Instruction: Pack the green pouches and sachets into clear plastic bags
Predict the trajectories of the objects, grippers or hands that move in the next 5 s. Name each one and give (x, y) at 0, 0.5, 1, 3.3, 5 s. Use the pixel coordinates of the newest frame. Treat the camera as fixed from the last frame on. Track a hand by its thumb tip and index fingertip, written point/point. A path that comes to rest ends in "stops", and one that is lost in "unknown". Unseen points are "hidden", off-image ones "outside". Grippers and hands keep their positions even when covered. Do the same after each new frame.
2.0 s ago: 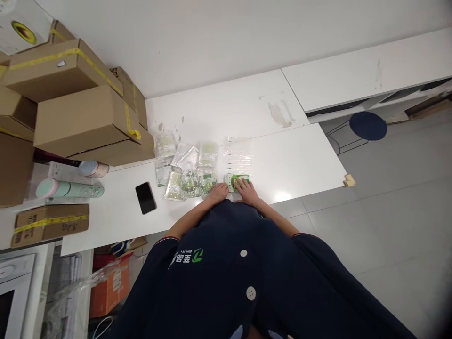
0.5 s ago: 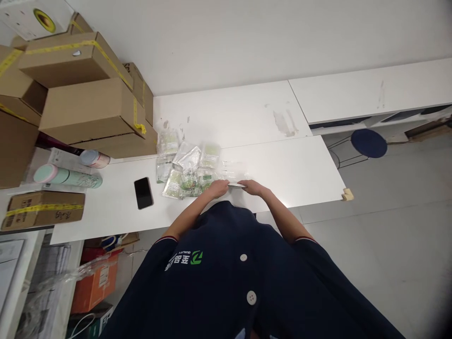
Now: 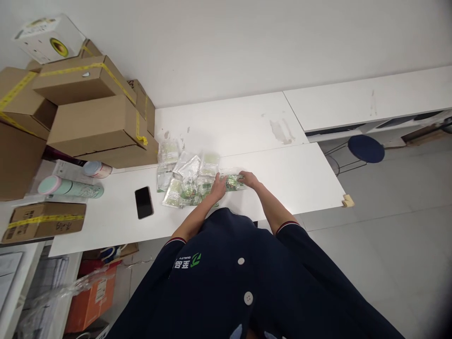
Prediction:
green printed pouch: (232, 183) (233, 182) (236, 184) (231, 205) (232, 203)
clear plastic bag: (232, 178) (231, 178) (236, 181) (231, 205) (233, 203)
left hand: (224, 186)/(226, 177) (228, 192)/(227, 182) (229, 182)/(229, 177) (243, 199)/(240, 199) (247, 193)/(244, 190)
right hand: (239, 180)/(239, 176) (238, 179)/(237, 170) (241, 181)/(243, 172) (238, 189)/(241, 196) (248, 188)/(242, 199)

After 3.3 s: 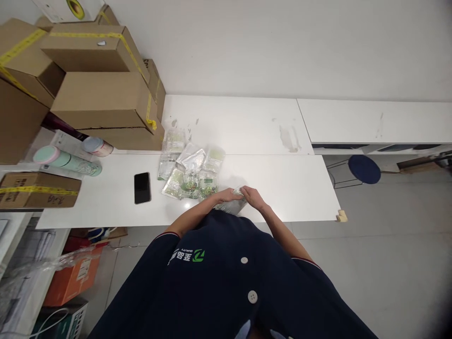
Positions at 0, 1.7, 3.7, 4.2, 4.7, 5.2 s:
green printed pouch: (232, 202) (234, 201) (242, 169) (230, 164) stops
clear plastic bag: (232, 202) (234, 201) (250, 166) (257, 173) (248, 184) (248, 184)
pale green sachet: (215, 159) (215, 159) (215, 159) (215, 159) (221, 158) (220, 173)
left hand: (245, 199)/(241, 198) (249, 194)/(246, 191) (203, 175)/(205, 169) (204, 172)/(208, 171) (220, 146)/(219, 147) (202, 186)/(197, 188)
right hand: (241, 188)/(242, 195) (251, 189)/(243, 198) (262, 149)/(265, 158) (268, 156)/(271, 163) (232, 161)/(240, 149) (264, 145)/(262, 152)

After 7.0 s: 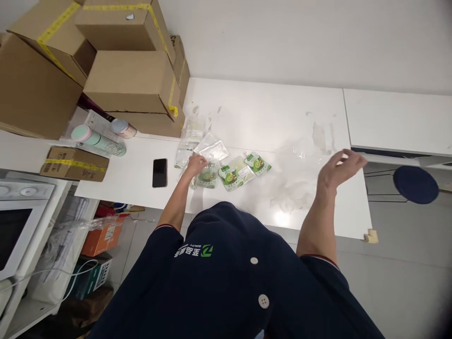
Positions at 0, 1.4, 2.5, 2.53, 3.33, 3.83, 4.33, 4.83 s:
silver foil sachet: (213, 149) (212, 148) (217, 175) stops
translucent plastic bag: hidden (227, 156) (261, 193) (259, 195) (262, 200) stops
left hand: (207, 162)/(206, 163) (207, 140)/(205, 144) (216, 133)/(217, 135) (218, 132)/(218, 135) (199, 116)/(201, 113) (210, 127)/(214, 129) (184, 146)/(178, 143) (185, 140)/(186, 139)

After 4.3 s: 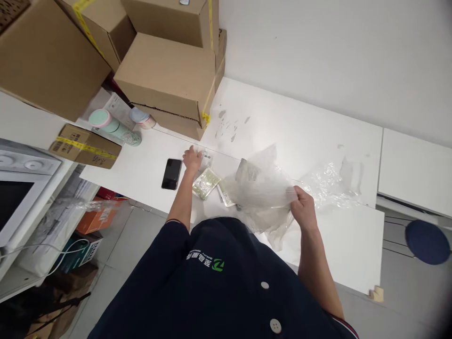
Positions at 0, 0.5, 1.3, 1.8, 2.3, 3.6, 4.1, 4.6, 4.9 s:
silver-backed pale green sachet: (206, 184) (206, 184) (206, 184) (209, 179) (215, 176) (214, 173) (212, 176) (190, 169) (165, 175)
clear ribbed plastic bag: hidden hidden hidden hidden hidden (291, 213) (295, 217) (246, 180) (211, 186)
left hand: (203, 153)/(197, 148) (208, 150)/(209, 149) (251, 177)/(250, 175) (207, 187)/(205, 186) (214, 164)/(218, 159) (224, 184)/(226, 181) (219, 196)/(215, 178) (185, 182)/(188, 182) (161, 190)/(164, 192)
right hand: (285, 190)/(288, 200) (300, 207)/(303, 219) (282, 207)/(280, 207) (328, 227)/(329, 232) (318, 226)/(321, 232) (311, 196)/(306, 190) (310, 238)/(307, 234) (256, 190)/(248, 187) (220, 183)/(222, 180)

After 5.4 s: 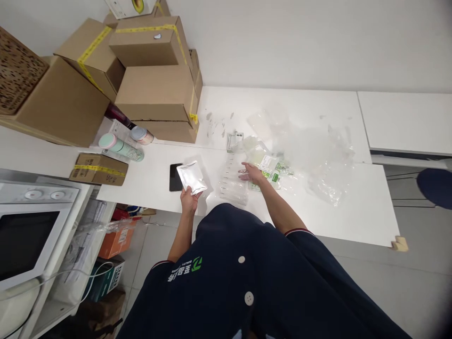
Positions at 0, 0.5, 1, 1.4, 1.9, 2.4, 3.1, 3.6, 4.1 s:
silver-backed pale green sachet: (192, 177) (210, 177) (230, 190) (229, 184) (226, 188) (226, 186) (225, 187) (220, 190) (215, 183)
clear ribbed plastic bag: (235, 179) (224, 192) (222, 176) (229, 175) (227, 173) (233, 173) (233, 174) (223, 173) (214, 174)
left hand: (190, 182)/(191, 181) (201, 181)/(201, 183) (218, 200)/(217, 201) (212, 185)/(215, 184) (217, 202)/(220, 196) (216, 195)/(219, 194) (216, 194)/(215, 189) (214, 193)/(215, 189) (207, 181)/(202, 177)
right hand: (244, 164)/(242, 163) (229, 169)/(233, 163) (237, 190)/(243, 192) (236, 183)/(239, 187) (236, 189)/(239, 183) (235, 200)/(234, 189) (232, 198)/(231, 187) (230, 193)/(225, 190) (224, 184)/(223, 175)

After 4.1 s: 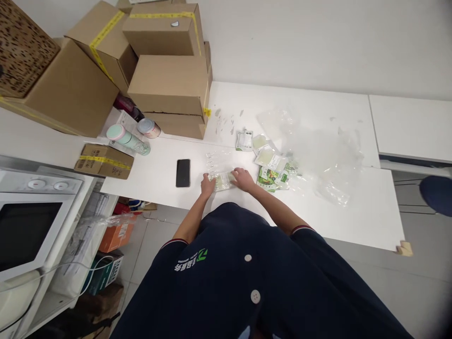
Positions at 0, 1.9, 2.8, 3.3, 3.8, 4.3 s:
silver-backed pale green sachet: (222, 181) (225, 184) (229, 189) (221, 183) (203, 158) (205, 160)
clear ribbed plastic bag: (222, 171) (225, 184) (229, 189) (221, 183) (203, 158) (205, 160)
left hand: (215, 179)/(209, 174) (213, 181)/(210, 177) (233, 183)/(235, 174) (224, 176)/(224, 174) (222, 163)/(224, 160) (220, 178)/(224, 171)
right hand: (232, 182)/(231, 173) (237, 180)/(240, 181) (232, 172)/(228, 179) (230, 182)/(230, 186) (256, 186)/(258, 190) unknown

